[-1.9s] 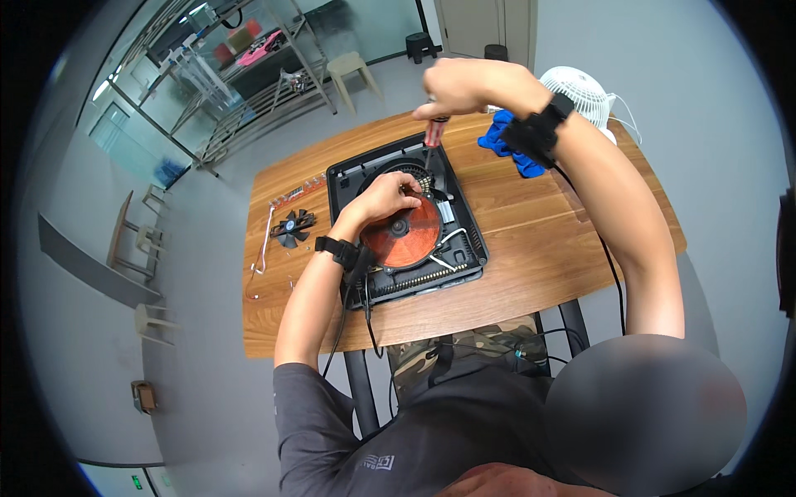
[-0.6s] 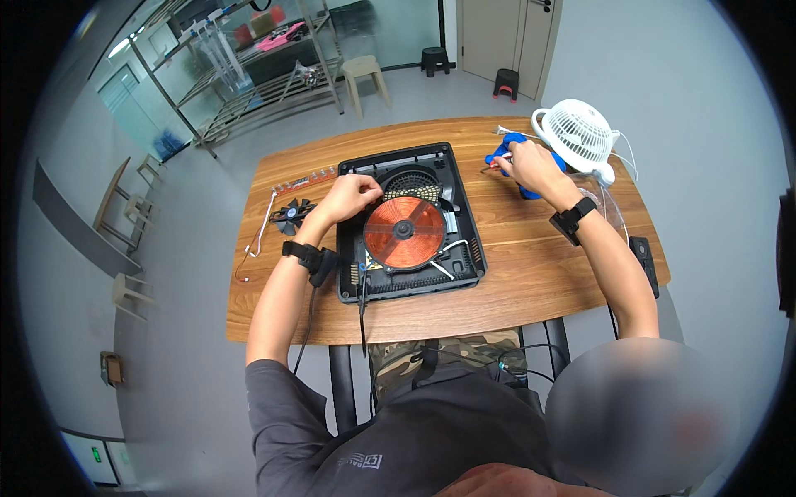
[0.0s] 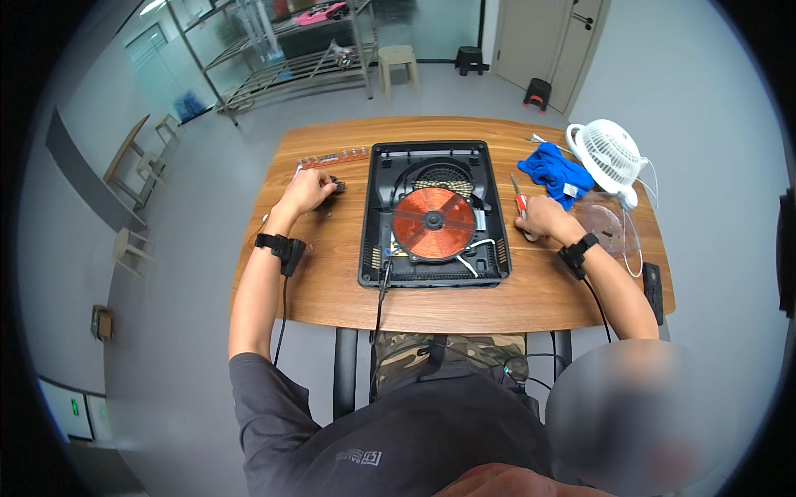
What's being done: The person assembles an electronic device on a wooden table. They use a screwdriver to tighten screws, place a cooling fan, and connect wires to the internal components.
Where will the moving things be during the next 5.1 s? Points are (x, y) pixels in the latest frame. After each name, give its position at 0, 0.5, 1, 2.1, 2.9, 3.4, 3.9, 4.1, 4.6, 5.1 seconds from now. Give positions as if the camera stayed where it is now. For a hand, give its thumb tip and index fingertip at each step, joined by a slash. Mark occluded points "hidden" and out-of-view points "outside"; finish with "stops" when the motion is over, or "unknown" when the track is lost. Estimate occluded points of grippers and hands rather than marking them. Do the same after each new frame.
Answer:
black cooling fan with wire: (336, 188) (314, 190) (321, 188) (455, 157) (450, 172) stops
left hand: (332, 185)/(327, 186) (295, 196)/(297, 189) (308, 190)/(315, 182) (426, 172)/(425, 156) (426, 190)/(429, 173) stops
right hand: (519, 221)/(534, 219) (517, 211)/(544, 217) (522, 199)/(541, 196) (471, 175)/(471, 156) (477, 187)/(469, 174) (479, 180)/(470, 177) (479, 178)/(469, 173) (480, 179)/(470, 173) (481, 183)/(471, 176) (481, 186)/(472, 179)

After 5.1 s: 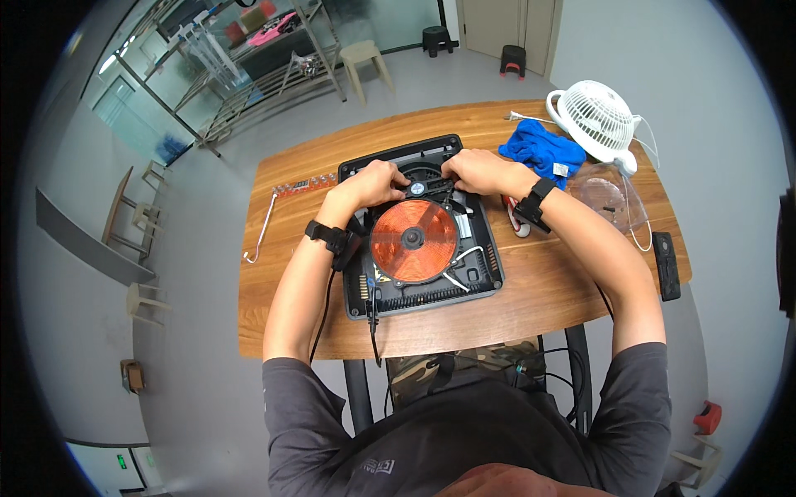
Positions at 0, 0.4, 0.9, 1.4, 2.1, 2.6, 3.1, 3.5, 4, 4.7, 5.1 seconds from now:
left hand: (399, 197)/(406, 183) (391, 195)/(401, 182) (367, 207)/(371, 194) (370, 208)/(385, 195) (357, 215)/(358, 206) (357, 223)/(360, 216) (355, 241)/(354, 235) stops

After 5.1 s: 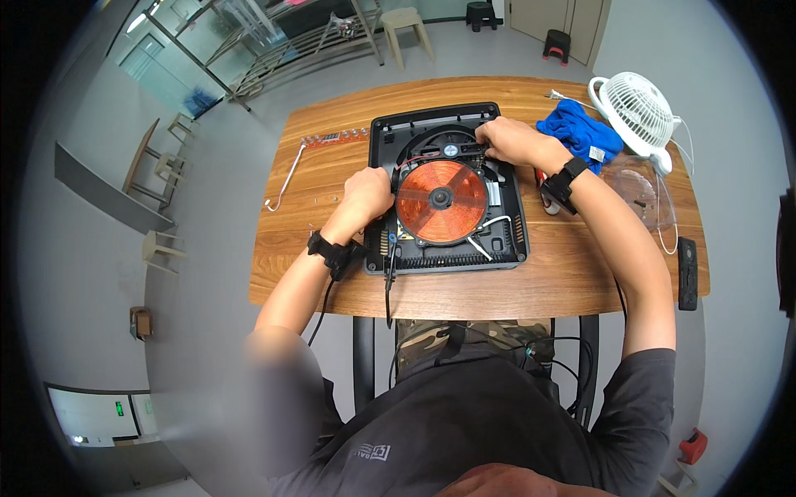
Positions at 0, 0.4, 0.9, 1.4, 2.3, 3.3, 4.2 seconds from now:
left hand: (386, 195)/(378, 193) (383, 227)/(385, 212) (373, 238)/(383, 237) (389, 221)/(386, 212) (389, 229)/(387, 224) (394, 225)/(389, 224) (396, 218)/(388, 219)

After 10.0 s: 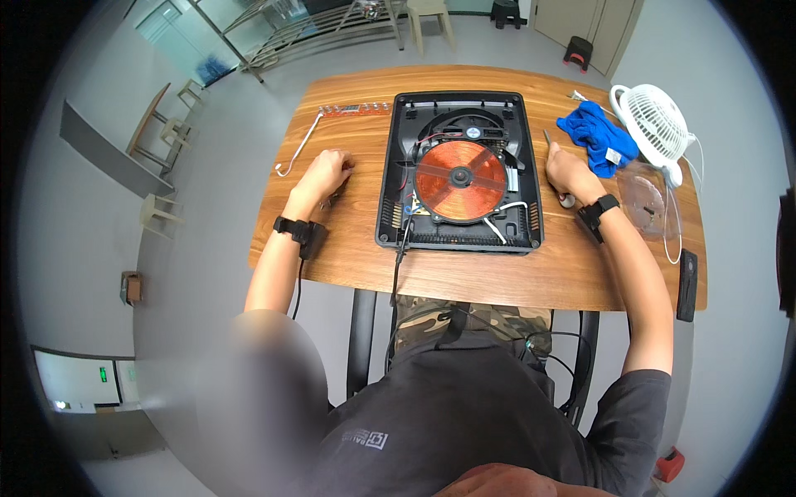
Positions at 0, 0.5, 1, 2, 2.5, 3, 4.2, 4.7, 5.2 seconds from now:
red and white screwdriver: (556, 168) (556, 168) (561, 167) (568, 98) (560, 103) (564, 102) (546, 86) (539, 93) (532, 94)
small metal screw: (350, 168) (355, 153) (460, 123) (508, 114) (507, 124) (509, 126) (511, 123) (511, 131) hidden
left hand: (348, 171)/(349, 164) (351, 154)/(348, 152) (448, 125)/(451, 121) (497, 129)/(497, 120) (499, 134)/(499, 122) (504, 136)/(506, 124) (502, 127)/(502, 122) (505, 133)/(506, 128) (516, 117)/(514, 100)
right hand: (553, 151)/(557, 163) (551, 159)/(554, 164) (541, 169)/(561, 162) (560, 107)/(560, 97) (556, 112)/(555, 102) (558, 111)/(556, 100) (529, 86)/(534, 72) (518, 91)/(526, 74) (510, 90)/(521, 72)

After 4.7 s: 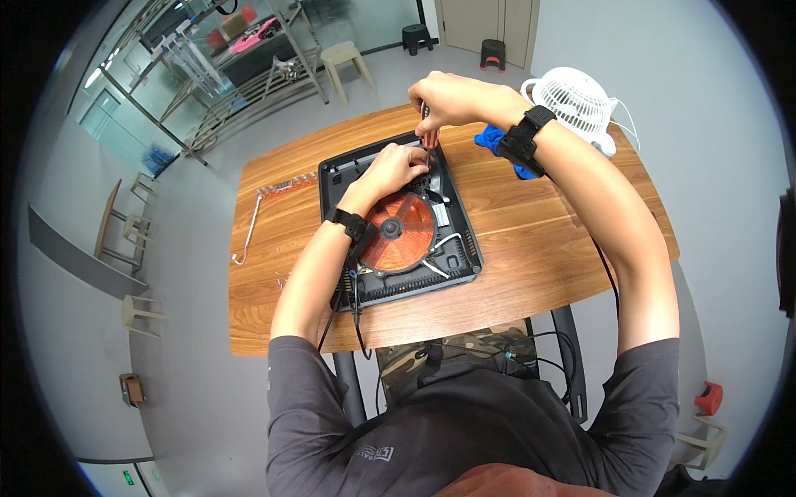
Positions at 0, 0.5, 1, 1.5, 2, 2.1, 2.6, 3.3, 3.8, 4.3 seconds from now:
red and white screwdriver: (429, 134) (428, 135) (421, 131) (409, 131) (412, 130) (418, 130) (423, 127) (420, 127) (423, 128) (416, 131)
left hand: (426, 169)/(426, 164) (431, 153)/(425, 137) (426, 148)/(423, 142) (424, 140)/(422, 135) (430, 134)/(417, 122) (433, 135)/(421, 122) (438, 136)/(429, 120) (429, 134)/(422, 123) (431, 135)/(422, 114) (428, 142)/(424, 133)
right hand: (422, 129)/(427, 110) (416, 130)/(423, 108) (416, 118)/(419, 109) (403, 122)/(412, 101) (399, 119)/(418, 105) (403, 120)/(417, 108) (410, 119)/(422, 105) (405, 123)/(425, 113) (409, 119)/(416, 109) (410, 124)/(419, 112)

